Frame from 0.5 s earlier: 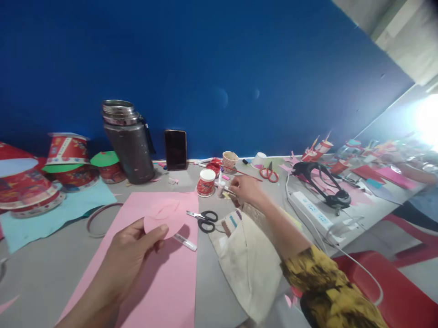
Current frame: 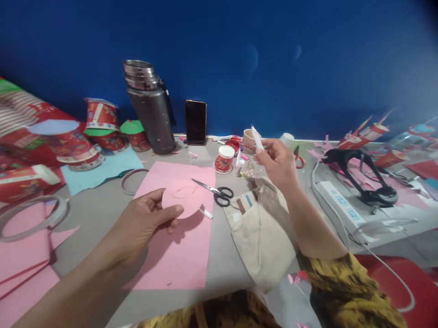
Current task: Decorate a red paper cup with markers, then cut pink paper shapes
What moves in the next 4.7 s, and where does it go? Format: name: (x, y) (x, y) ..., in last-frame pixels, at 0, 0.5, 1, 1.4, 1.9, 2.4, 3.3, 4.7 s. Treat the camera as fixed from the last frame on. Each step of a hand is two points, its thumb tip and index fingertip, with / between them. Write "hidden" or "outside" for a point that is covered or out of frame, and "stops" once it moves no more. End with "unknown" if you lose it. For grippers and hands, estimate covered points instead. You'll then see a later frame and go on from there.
pink paper circle: (182, 198) (162, 227) stops
white marker with blue end: (258, 141) (196, 200) (174, 220) (179, 219) (172, 223) (172, 223) (173, 222) (170, 220)
left hand: (189, 209)/(172, 209) (155, 238)/(143, 218) (169, 258)/(172, 243) (163, 261)/(166, 239) (163, 260)/(168, 238) (163, 259)/(168, 237) (162, 259)/(166, 238) (159, 261)/(164, 241)
right hand: (254, 152)/(253, 149) (200, 203)/(197, 195) (175, 218)/(177, 222) (178, 222)/(179, 223) (171, 225)/(170, 227) (171, 225)/(170, 227) (171, 224)/(169, 227) (171, 221)/(171, 223)

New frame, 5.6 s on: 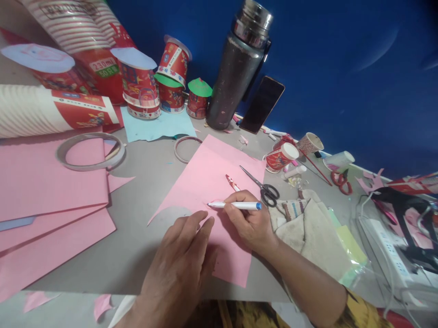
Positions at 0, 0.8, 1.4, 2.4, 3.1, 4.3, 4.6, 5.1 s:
white marker with blue end: (234, 205) (238, 204) (236, 205) (232, 208) (234, 208) (249, 201) (243, 204) (245, 203)
right hand: (226, 204)/(223, 206) (230, 202)/(227, 207) (229, 202)/(226, 207) (224, 207)/(220, 208) (227, 207)/(223, 210) (241, 199)/(239, 203) (233, 202)/(232, 205) (235, 203)/(233, 207)

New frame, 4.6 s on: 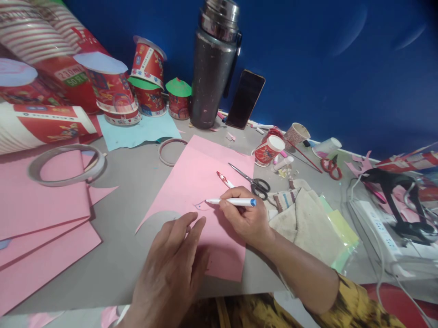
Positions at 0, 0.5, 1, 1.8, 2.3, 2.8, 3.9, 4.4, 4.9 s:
white marker with blue end: (231, 201) (233, 201) (227, 209) (234, 207) (239, 204) (233, 207) (238, 204) (240, 201) (241, 200)
right hand: (221, 201)/(220, 203) (222, 202)/(222, 206) (218, 208)/(215, 213) (224, 207)/(223, 212) (230, 204)/(229, 209) (224, 208)/(222, 213) (227, 205)/(226, 210) (230, 202)/(231, 207) (232, 199)/(232, 204)

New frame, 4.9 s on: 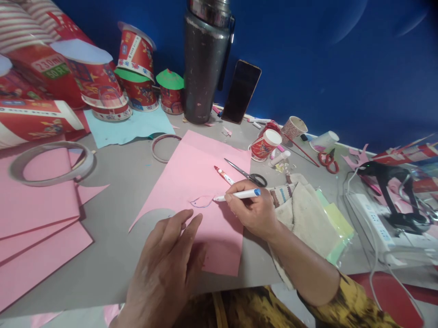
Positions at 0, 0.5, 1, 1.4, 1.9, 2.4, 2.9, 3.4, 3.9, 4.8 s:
white marker with blue end: (237, 196) (239, 192) (229, 198) (224, 199) (228, 197) (229, 195) (235, 192) (237, 192) (237, 192) (228, 203)
right hand: (228, 195)/(228, 200) (230, 191)/(230, 197) (218, 197)/(217, 201) (213, 198)/(211, 202) (217, 197)/(215, 201) (218, 195)/(217, 199) (224, 193)/(224, 197) (226, 192)/(226, 197) (228, 191)/(228, 198) (217, 202)/(217, 206)

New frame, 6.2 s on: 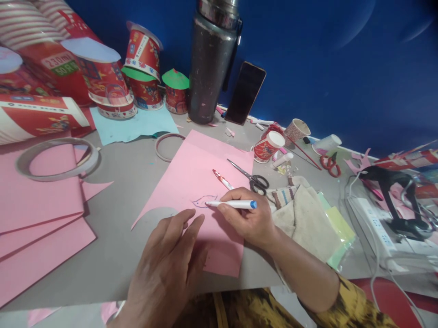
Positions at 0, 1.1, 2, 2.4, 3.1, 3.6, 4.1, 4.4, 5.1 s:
white marker with blue end: (231, 204) (229, 204) (235, 202) (233, 201) (240, 199) (246, 193) (246, 193) (247, 192) (249, 189)
left hand: (196, 241)/(202, 219) (197, 240)/(202, 219) (197, 241)/(202, 220) (197, 240)/(202, 220) (197, 241)/(202, 220) (197, 240)/(202, 220) (201, 238)/(201, 230) (199, 232)/(190, 219) (202, 226)/(195, 209)
right hand: (220, 203)/(219, 207) (217, 203)/(218, 208) (223, 200)/(224, 206) (222, 200)/(222, 205) (228, 197)/(229, 203) (236, 191)/(236, 196) (237, 191)/(237, 198) (237, 190)/(238, 197) (239, 192)/(235, 194)

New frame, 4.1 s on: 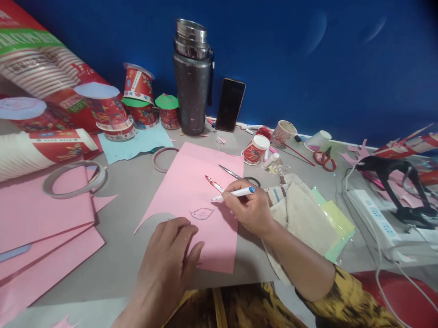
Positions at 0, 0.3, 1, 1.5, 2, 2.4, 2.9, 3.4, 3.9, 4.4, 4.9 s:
pink paper circle: (203, 213) (203, 213) (203, 213) (203, 213) (204, 215) (201, 216) (202, 211) (206, 206) (205, 204) stops
left hand: (197, 240)/(197, 232) (195, 234)/(187, 223) (198, 229)/(191, 213) (198, 229)/(190, 209) (197, 224)/(190, 215) (194, 223)/(191, 210) (204, 221)/(190, 207) (209, 216)/(197, 211) (209, 214)/(199, 211) (206, 210)/(198, 212) (207, 205)/(203, 206)
right hand: (224, 193)/(225, 200) (225, 192)/(227, 199) (225, 193)/(223, 196) (220, 196)/(214, 192) (217, 200)/(211, 197) (221, 199)/(215, 201) (233, 189)/(223, 184) (224, 201)/(221, 189) stops

